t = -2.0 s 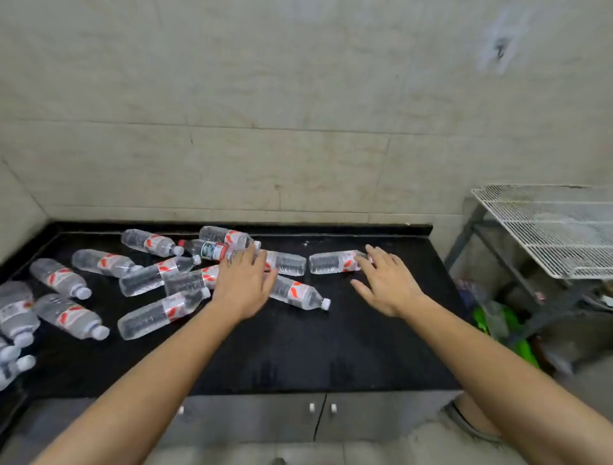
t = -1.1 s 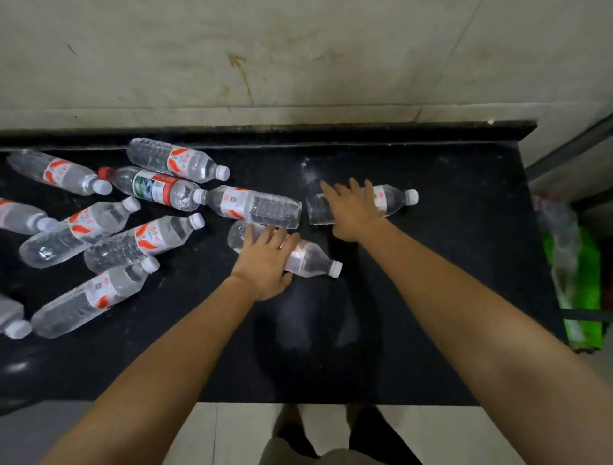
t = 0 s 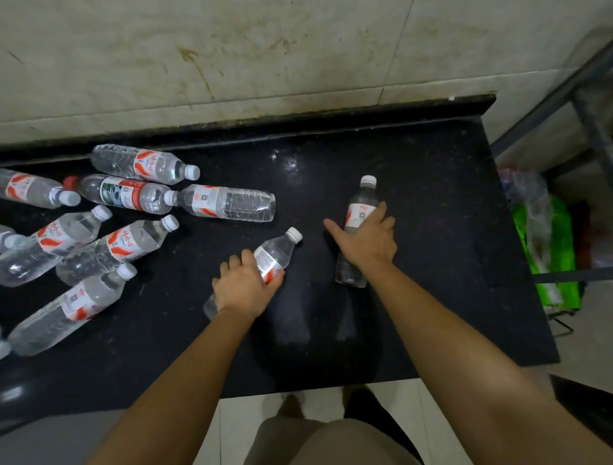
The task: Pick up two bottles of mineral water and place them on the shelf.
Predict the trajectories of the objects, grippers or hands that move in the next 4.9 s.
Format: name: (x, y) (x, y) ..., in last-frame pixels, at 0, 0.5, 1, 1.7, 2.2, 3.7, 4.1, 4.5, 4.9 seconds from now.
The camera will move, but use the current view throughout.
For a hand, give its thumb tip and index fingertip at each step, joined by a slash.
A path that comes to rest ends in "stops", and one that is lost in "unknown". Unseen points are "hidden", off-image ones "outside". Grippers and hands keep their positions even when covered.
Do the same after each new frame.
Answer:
clear water bottle with red-white label: (257, 271) (258, 273) (269, 242) outside outside outside outside outside outside
clear water bottle with red-white label: (357, 233) (352, 278) (468, 274) outside outside outside outside outside outside
left hand: (281, 271)/(247, 263) (275, 284)/(250, 267) (304, 241)/(283, 202) unknown
right hand: (327, 219)/(383, 205) (335, 290)/(357, 251) (457, 243)/(447, 231) unknown

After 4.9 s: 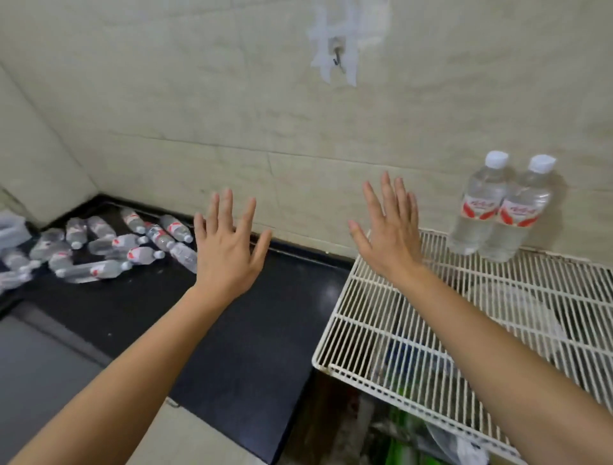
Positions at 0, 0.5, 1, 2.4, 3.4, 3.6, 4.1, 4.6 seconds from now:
clear water bottle with red-white label: (93, 271) (93, 271) (93, 271) (106, 278) (121, 262) (131, 235) (100, 228) (127, 357)
clear water bottle with red-white label: (184, 256) (184, 256) (184, 256) (168, 281) (152, 279) (149, 266) (111, 293) outside
left hand: (265, 234)/(250, 205) (36, 273)/(23, 248) (71, 261)/(63, 240) (113, 276)/(108, 278) (127, 258)/(131, 262) (136, 233)/(145, 236) (110, 221)/(131, 222) (143, 378)/(177, 340)
right hand: (353, 222)/(370, 183) (135, 254)/(140, 217) (132, 249)/(137, 222) (153, 284)/(174, 292) (147, 273)/(160, 270) (146, 261)/(159, 258) (112, 265)/(147, 273) (157, 446)/outside

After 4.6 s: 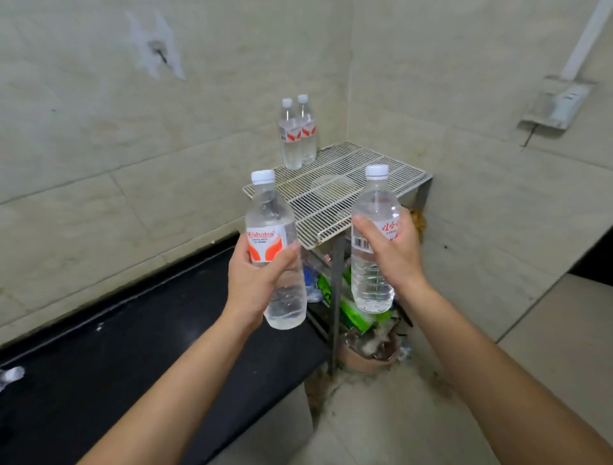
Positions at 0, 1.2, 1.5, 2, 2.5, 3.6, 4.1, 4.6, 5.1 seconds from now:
clear water bottle with red-white label: (276, 251) (299, 153) (301, 154) (296, 145) (275, 133) (277, 135) stops
clear water bottle with red-white label: (374, 240) (341, 139) (342, 135) (339, 132) (327, 117) stops
left hand: (297, 249)/(278, 236) (302, 157)/(291, 136) (320, 145)/(283, 148) (300, 126)/(281, 122) (275, 119)/(264, 111) (275, 116)/(267, 111) (261, 117)/(236, 109) (136, 271)/(77, 276) outside
right hand: (354, 213)/(372, 203) (329, 137)/(337, 125) (333, 130)/(335, 119) (339, 106)/(335, 120) (321, 96)/(322, 100) (314, 99)/(315, 100) (301, 110)/(299, 89) (206, 208)/(191, 177) outside

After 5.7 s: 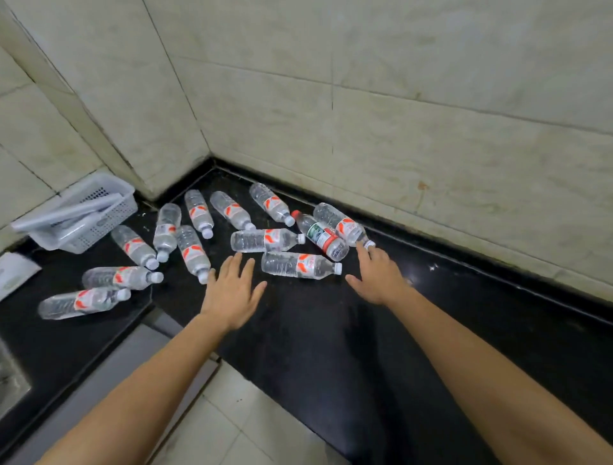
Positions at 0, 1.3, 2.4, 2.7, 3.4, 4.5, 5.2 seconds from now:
clear water bottle with red-white label: (265, 240) (269, 238) (306, 242) (374, 254) hidden hidden outside
clear water bottle with red-white label: (300, 266) (299, 273) (342, 313) (498, 422) hidden hidden outside
left hand: (262, 279)/(248, 256) (266, 246)/(266, 230) (311, 253)/(305, 235) (382, 276)/(368, 232) unknown
right hand: (346, 274)/(360, 240) (289, 257)/(332, 273) (332, 302)/(381, 298) (471, 381)/outside unknown

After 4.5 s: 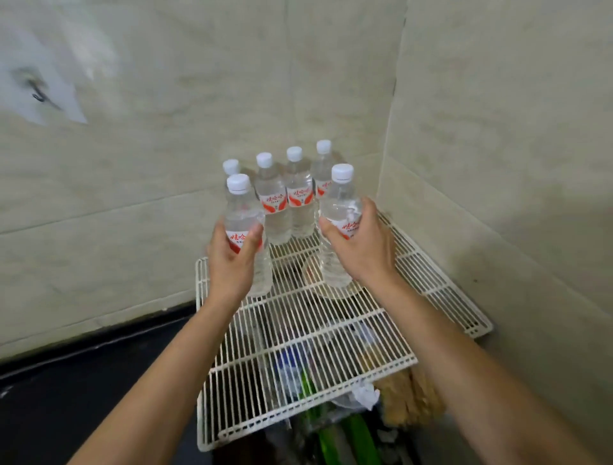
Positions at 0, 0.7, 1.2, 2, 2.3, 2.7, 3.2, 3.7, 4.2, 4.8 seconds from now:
clear water bottle with red-white label: (247, 236) (248, 222) stops
clear water bottle with red-white label: (340, 226) (283, 223) (281, 217) stops
left hand: (258, 223)/(250, 218) (258, 228)/(243, 206) (261, 261)/(252, 244) (173, 257)/(140, 236) (10, 396)/outside unknown
right hand: (323, 219)/(352, 199) (270, 244)/(291, 211) (278, 258)/(290, 231) (263, 223)/(282, 182) (147, 311)/(150, 252) outside outside outside outside outside

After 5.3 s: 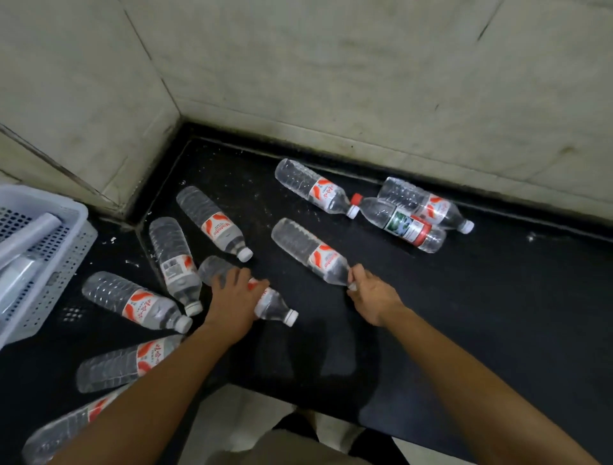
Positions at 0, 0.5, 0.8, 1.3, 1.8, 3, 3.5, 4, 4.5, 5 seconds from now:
clear water bottle with red-white label: (247, 290) (305, 272) (302, 275) (293, 283) (327, 226) outside outside hidden outside outside
clear water bottle with red-white label: (312, 253) (387, 269) (396, 265) (382, 263) (423, 236) hidden hidden hidden outside outside
left hand: (247, 334)/(255, 293) (319, 286)/(304, 257) (316, 290)/(299, 258) (309, 299)/(289, 266) (337, 217)/(320, 200) unknown
right hand: (351, 289)/(353, 283) (411, 275)/(426, 268) (395, 234)/(406, 231) (370, 280)/(393, 233) (411, 239)/(446, 187) unknown

